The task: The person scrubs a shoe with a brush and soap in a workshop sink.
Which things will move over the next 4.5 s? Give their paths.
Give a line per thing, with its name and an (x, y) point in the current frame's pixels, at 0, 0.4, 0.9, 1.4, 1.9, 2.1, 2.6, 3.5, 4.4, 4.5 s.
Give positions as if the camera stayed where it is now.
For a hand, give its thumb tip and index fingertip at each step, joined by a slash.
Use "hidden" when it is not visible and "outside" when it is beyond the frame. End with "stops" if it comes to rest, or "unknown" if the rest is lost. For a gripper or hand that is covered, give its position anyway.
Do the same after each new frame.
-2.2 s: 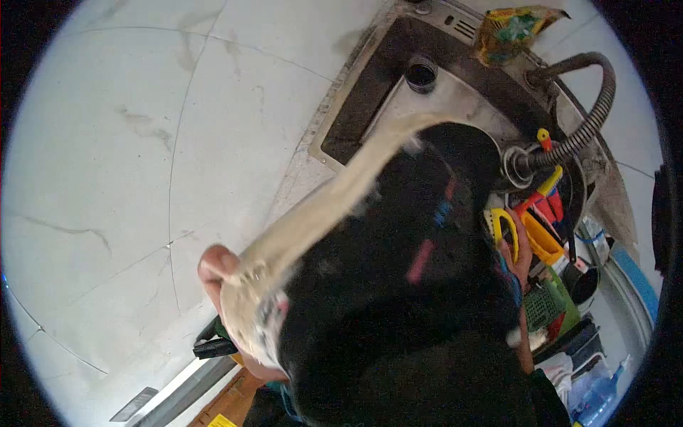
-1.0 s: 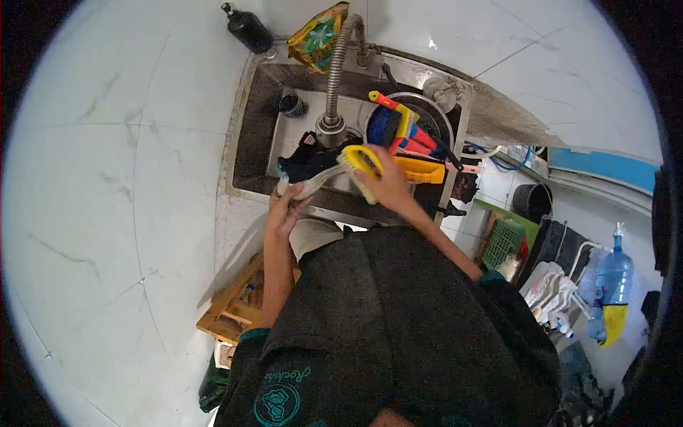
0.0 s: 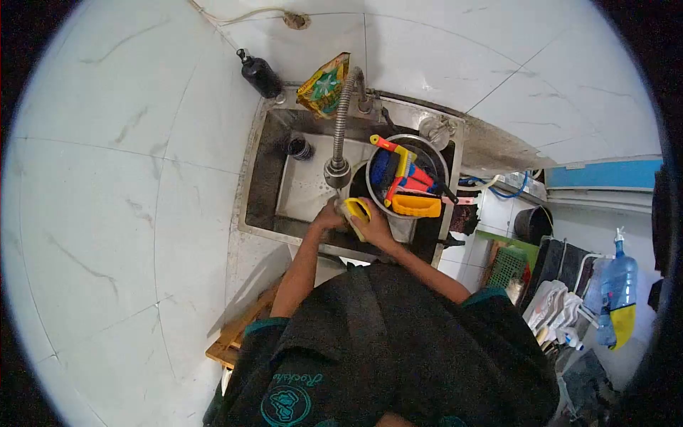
black sneaker with cream sole: (350, 195) (351, 198) (307, 202) (305, 212) (317, 211) (322, 201) (323, 197) (326, 191) (316, 187) (319, 188)
yellow scrub brush with loop handle and pale bristles: (356, 216) (373, 220) (331, 201) (328, 215) (402, 188) (441, 172) (423, 168) (429, 169) stops
left hand: (347, 218)/(333, 193) (344, 210)/(333, 194) (296, 217)/(301, 216) (297, 235)/(300, 232) (311, 222)/(316, 214) (316, 215)/(318, 208) (322, 214)/(325, 208) (319, 198)/(325, 196) (311, 199)/(320, 196) (312, 201)/(321, 199)
right hand: (352, 218)/(361, 199) (368, 221)/(378, 206) (332, 213)/(336, 190) (335, 223)/(333, 198) (403, 198)/(406, 175) (439, 178)/(444, 170) (424, 168)/(434, 155) unknown

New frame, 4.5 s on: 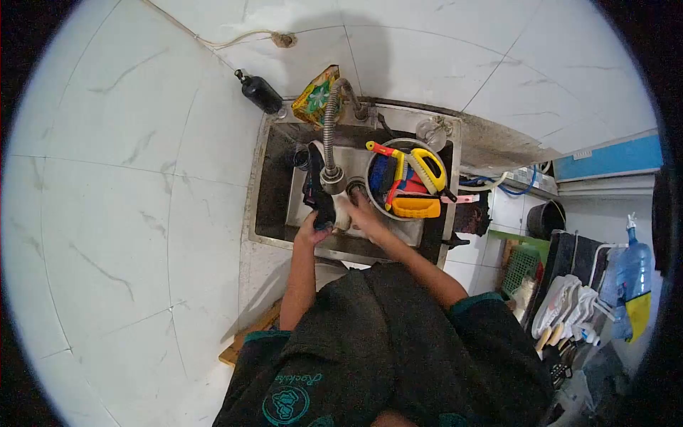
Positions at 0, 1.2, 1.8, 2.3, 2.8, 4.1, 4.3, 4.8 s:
black sneaker with cream sole: (323, 196) (360, 209) (336, 206) (350, 208) (329, 203) (327, 214) stops
left hand: (318, 209)/(326, 207) (354, 191)/(349, 171) (312, 186)/(310, 177) (344, 186)/(349, 179) (311, 184)/(309, 174) (318, 195)/(310, 190) (306, 187)/(303, 185) (295, 181)/(295, 179)
right hand: (342, 198)/(352, 193) (360, 232)/(375, 201) (351, 230)/(363, 195) (357, 233)/(373, 199) (335, 221)/(354, 181) (339, 220)/(342, 209) (349, 211)/(358, 196) (352, 220)/(357, 202)

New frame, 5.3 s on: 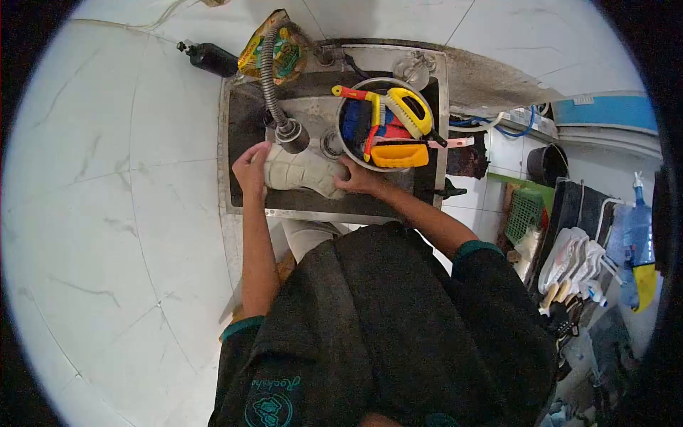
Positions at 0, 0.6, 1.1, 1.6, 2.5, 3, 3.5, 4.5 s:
black sneaker with cream sole: (304, 172) (301, 173) (306, 172) (323, 164) (312, 178) (304, 181) stops
black brush with blue bristles: (356, 118) (356, 118) (356, 118) (352, 118) (342, 182) (332, 182) (331, 179) (332, 174)
left hand: (265, 147)/(266, 144) (265, 157)/(265, 154) (291, 169)/(277, 161) (324, 178)/(311, 152) (289, 174)/(283, 167) (288, 178)/(282, 173) (293, 177)/(286, 173) (289, 174)/(279, 174)
right hand: (336, 177)/(341, 159) (346, 181)/(343, 164) (347, 126)/(366, 97) (350, 125)/(360, 96) (338, 172)/(347, 163) (329, 170)/(335, 169) (326, 163)/(335, 163) (326, 170)/(335, 160)

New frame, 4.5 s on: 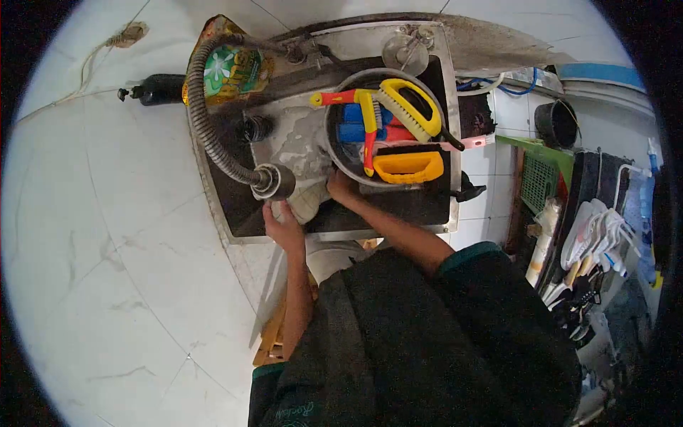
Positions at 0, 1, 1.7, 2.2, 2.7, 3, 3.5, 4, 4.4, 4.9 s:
black sneaker with cream sole: (303, 200) (269, 209) (269, 213) (271, 209) (271, 209) (266, 210) (289, 206) (305, 204) (299, 187) (293, 189)
black brush with blue bristles: (332, 178) (299, 190) (277, 198) (291, 198) (298, 196) (283, 207) (331, 182) (364, 185) (349, 180) (309, 154)
left hand: (283, 199)/(273, 199) (253, 201)/(244, 198) (270, 210)/(255, 202) (278, 209)/(252, 197) (267, 207)/(250, 204) (257, 210)/(253, 209) (280, 210)/(264, 201) (278, 227)/(267, 214) (273, 218)/(262, 193) (302, 209)/(269, 187)
right hand: (324, 179)/(332, 164) (294, 187)/(306, 169) (274, 194)/(278, 178) (288, 187)/(291, 162) (294, 197)/(300, 174) (284, 197)/(289, 181) (326, 174)/(332, 165) (361, 167)/(355, 164) (347, 170)/(344, 151) (312, 141)/(309, 142)

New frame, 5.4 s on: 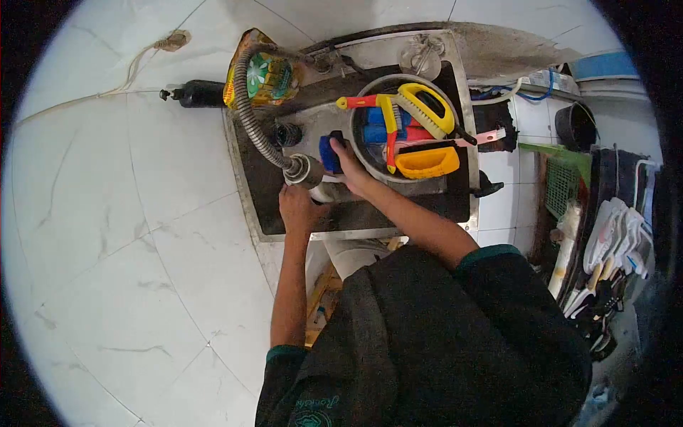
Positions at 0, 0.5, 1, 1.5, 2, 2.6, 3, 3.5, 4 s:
black sneaker with cream sole: (321, 189) (329, 191) (332, 189) (334, 190) (327, 195) (336, 197) (352, 184) (345, 196) (347, 201)
black brush with blue bristles: (332, 153) (345, 180) (346, 179) (346, 179) (348, 193) (343, 170) (350, 175) (358, 182) (362, 180)
left hand: (326, 207)/(305, 183) (344, 205)/(312, 185) (345, 198)/(319, 181) (346, 203)/(326, 188) (340, 204)/(315, 185) (346, 210)/(323, 185) (362, 196)/(345, 172) (358, 201)/(340, 179) (356, 205)/(340, 186)
right hand: (332, 139)/(327, 145) (337, 191)/(344, 168) (341, 192)/(345, 163) (338, 190)/(345, 163) (341, 201)/(347, 175) (336, 177)/(346, 156) (377, 173)/(378, 158) (353, 187)/(358, 164) (358, 182)/(362, 163)

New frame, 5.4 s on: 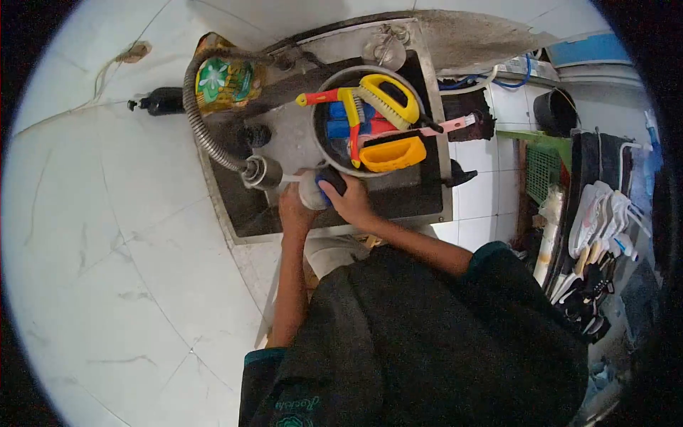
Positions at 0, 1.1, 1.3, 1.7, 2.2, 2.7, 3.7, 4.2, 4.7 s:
black sneaker with cream sole: (312, 191) (317, 201) (323, 198) (312, 194) (321, 190) (319, 179) (297, 199) stops
black brush with blue bristles: (330, 183) (328, 168) (340, 170) (369, 176) (365, 178) (369, 177) (314, 194) (297, 201) (317, 182)
left hand: (321, 200)/(307, 178) (313, 213)/(309, 189) (318, 212)/(317, 190) (305, 216)/(301, 188) (322, 215)/(308, 188) (323, 199)/(304, 170) (316, 206)/(298, 188) (311, 208)/(291, 196) (315, 212)/(297, 196)
right hand: (320, 184)/(328, 165) (322, 172)/(327, 155) (333, 172)/(343, 153) (358, 168)/(366, 148) (353, 166)/(360, 146) (360, 164)/(362, 149) (307, 203)/(315, 173) (289, 210)/(296, 180) (305, 188)/(315, 172)

